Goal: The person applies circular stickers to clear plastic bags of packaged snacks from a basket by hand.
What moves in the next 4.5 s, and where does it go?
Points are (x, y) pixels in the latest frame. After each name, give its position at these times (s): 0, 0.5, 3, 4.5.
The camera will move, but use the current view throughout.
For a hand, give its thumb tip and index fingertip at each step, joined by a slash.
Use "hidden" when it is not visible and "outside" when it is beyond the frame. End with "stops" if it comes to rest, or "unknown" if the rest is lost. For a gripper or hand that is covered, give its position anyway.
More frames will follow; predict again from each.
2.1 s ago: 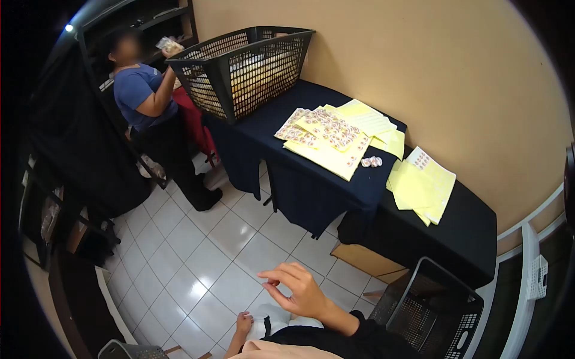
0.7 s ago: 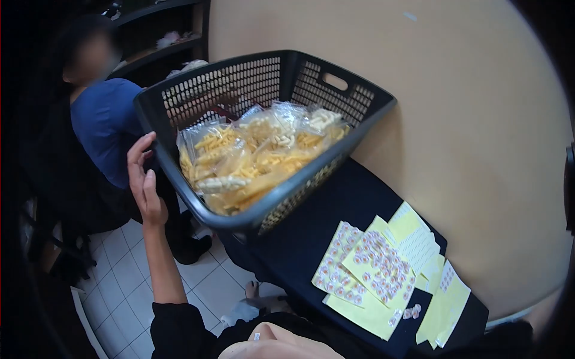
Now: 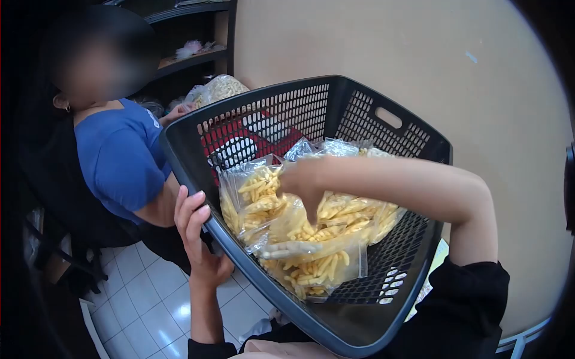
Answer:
large black plastic basket: (310, 211) (312, 202) (332, 197) (332, 197)
right hand: (311, 218)/(281, 194) (296, 192)/(298, 189) unknown

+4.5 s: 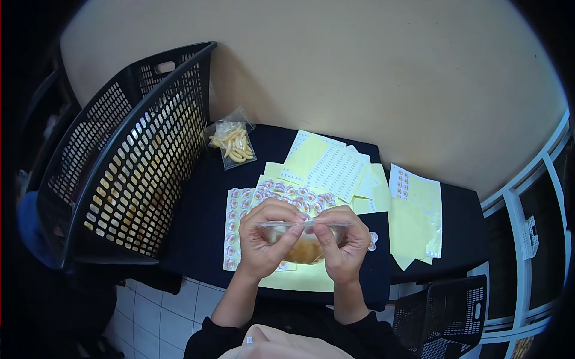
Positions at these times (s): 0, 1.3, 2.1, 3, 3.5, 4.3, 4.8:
clear bag of yellow snacks: (304, 244) (266, 220) (275, 216) (273, 199) (270, 210) (264, 212) (269, 207)
left hand: (301, 228)/(297, 222) (248, 211)/(224, 164) (268, 222)/(241, 158) (268, 205)/(245, 147) (265, 199)/(243, 152) (251, 193)/(223, 151) (246, 187)/(217, 144)
right hand: (311, 228)/(317, 224) (293, 211)/(297, 206) (298, 212)/(303, 204) (295, 199)/(305, 189) (277, 205)/(294, 187) (290, 205)/(308, 182) (304, 200)/(314, 179)

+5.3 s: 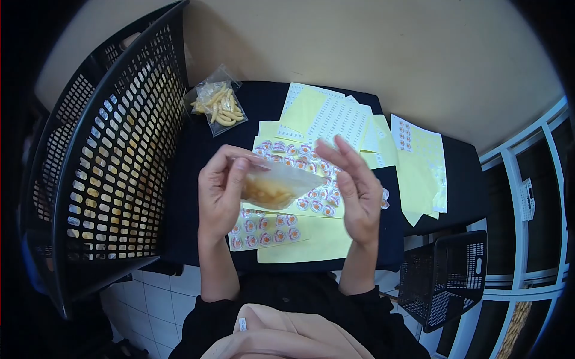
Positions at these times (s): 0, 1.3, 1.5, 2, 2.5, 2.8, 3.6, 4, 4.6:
clear bag of yellow snacks: (274, 186) (266, 174) (275, 179) (290, 160) (295, 171) (290, 171) (301, 175) (315, 184) (335, 189)
round logo sticker: hidden hidden hidden (303, 173) (300, 178) (298, 180) (301, 189) (313, 197) (335, 201)
left hand: (241, 158)/(257, 159) (224, 135)/(242, 137) (242, 131)/(256, 130) (297, 190)/(280, 143) (301, 199)/(292, 155) (299, 198)/(292, 154) (298, 199)/(296, 165) (311, 196)/(309, 180) (330, 199)/(326, 176)
right hand: (335, 174)/(339, 141) (330, 199)/(332, 194) (302, 206)/(304, 201) (307, 175)/(311, 174) (312, 176)/(318, 175) (305, 178)/(308, 169) (308, 187)/(306, 171) (319, 194)/(317, 178) (339, 210)/(346, 171)

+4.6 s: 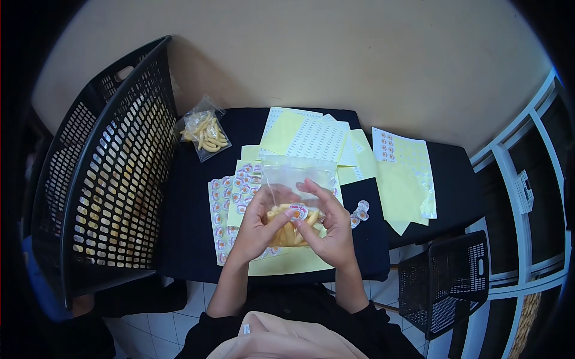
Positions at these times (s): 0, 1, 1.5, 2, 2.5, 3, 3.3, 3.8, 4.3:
clear bag of yellow snacks: (296, 202) (197, 207) (225, 191) (245, 145) (222, 150) (236, 157) (236, 163) (254, 162) (251, 165)
round logo sticker: (296, 213) (190, 210) (225, 192) (230, 183) (236, 172) (253, 183) (252, 189) (264, 187) (260, 189)
yellow sheet of small white labels: (307, 139) (307, 141) (307, 138) (251, 197) (251, 215) (234, 231) (226, 237) (216, 232) (210, 236)
left hand: (292, 211)/(289, 191) (192, 211)/(180, 196) (228, 198)/(202, 171) (224, 200)/(226, 184) (222, 195)/(222, 193) (244, 204)/(239, 211) (245, 201)/(239, 213) (240, 197)/(249, 198) (246, 206)/(245, 204)
right hand: (301, 221)/(305, 185) (331, 174)/(334, 158) (345, 150)/(342, 142) (331, 221)/(324, 216) (327, 227)/(330, 213) (264, 209)/(260, 188) (264, 214)/(263, 201) (265, 218)/(254, 199) (260, 216)/(253, 204)

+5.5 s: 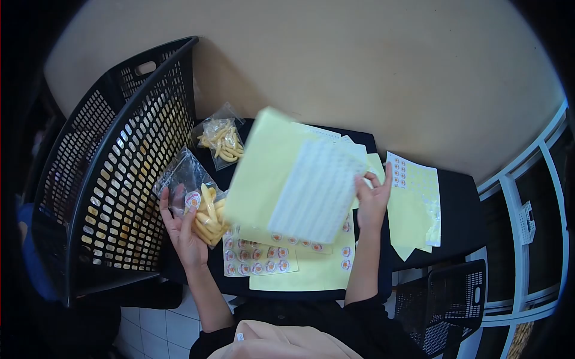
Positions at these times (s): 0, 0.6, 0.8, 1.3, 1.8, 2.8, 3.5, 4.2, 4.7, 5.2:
clear bag of yellow snacks: (194, 199) (247, 201) (277, 211) (283, 221) (286, 225) (303, 237) (328, 232) (395, 211) (439, 306) hidden
clear bag of yellow snacks: (226, 144) (226, 144) (226, 144) (226, 144) (226, 144) (226, 144) (226, 144) (226, 144) (225, 142) (251, 141)
round logo sticker: (193, 200) (248, 209) (279, 223) hidden hidden (304, 247) (329, 244) (394, 217) hidden hidden
yellow sheet of small white labels: (296, 180) (321, 172) stops
small white label: hidden hidden (355, 175) (285, 199) (288, 199) (299, 213) (329, 212) hidden hidden hidden
left hand: (192, 208)/(168, 187) (253, 215)/(207, 174) (283, 229)/(261, 182) (294, 238)/(284, 193) (299, 239)/(288, 194) (291, 210)/(300, 212) (321, 209)/(328, 211) (221, 158)/(205, 154) (223, 156)/(215, 153) (231, 157)/(228, 143)
right hand: (353, 181)/(384, 164) (374, 175)/(388, 170) (355, 177)/(355, 173) (291, 203)/(296, 170) (292, 202)/(307, 167) (317, 215)/(320, 181) (346, 215)/(348, 189) (428, 218)/(437, 204) (447, 311)/(446, 309) (445, 306)/(446, 298)

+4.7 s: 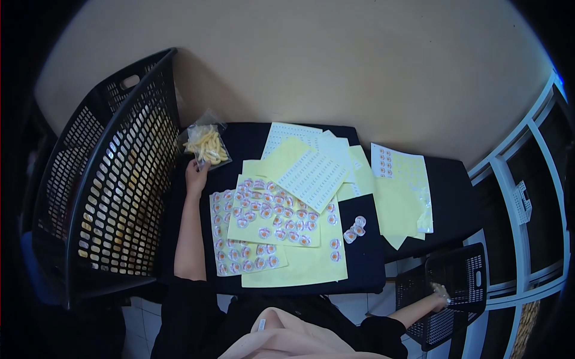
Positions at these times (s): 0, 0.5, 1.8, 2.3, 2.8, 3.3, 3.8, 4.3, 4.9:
clear bag of yellow snacks: (209, 146) (229, 142) (237, 222) (243, 217) (249, 218) (243, 214) (242, 212) (258, 207) (253, 209)
left hand: (208, 161)/(201, 158) (213, 159)/(209, 147) (242, 214)/(199, 169) (249, 207)/(203, 165) (257, 211)/(201, 164) (249, 206)/(192, 166) (242, 200)/(182, 160) (239, 199)/(184, 160) (254, 207)/(204, 168)
right hand: (447, 297)/(447, 295) (445, 292)/(446, 284) (259, 210)/(263, 202) (262, 205)/(267, 192) (264, 211)/(273, 191) (267, 200)/(279, 167) (277, 197)/(292, 172) (288, 192)/(306, 170) (268, 202)/(269, 198)

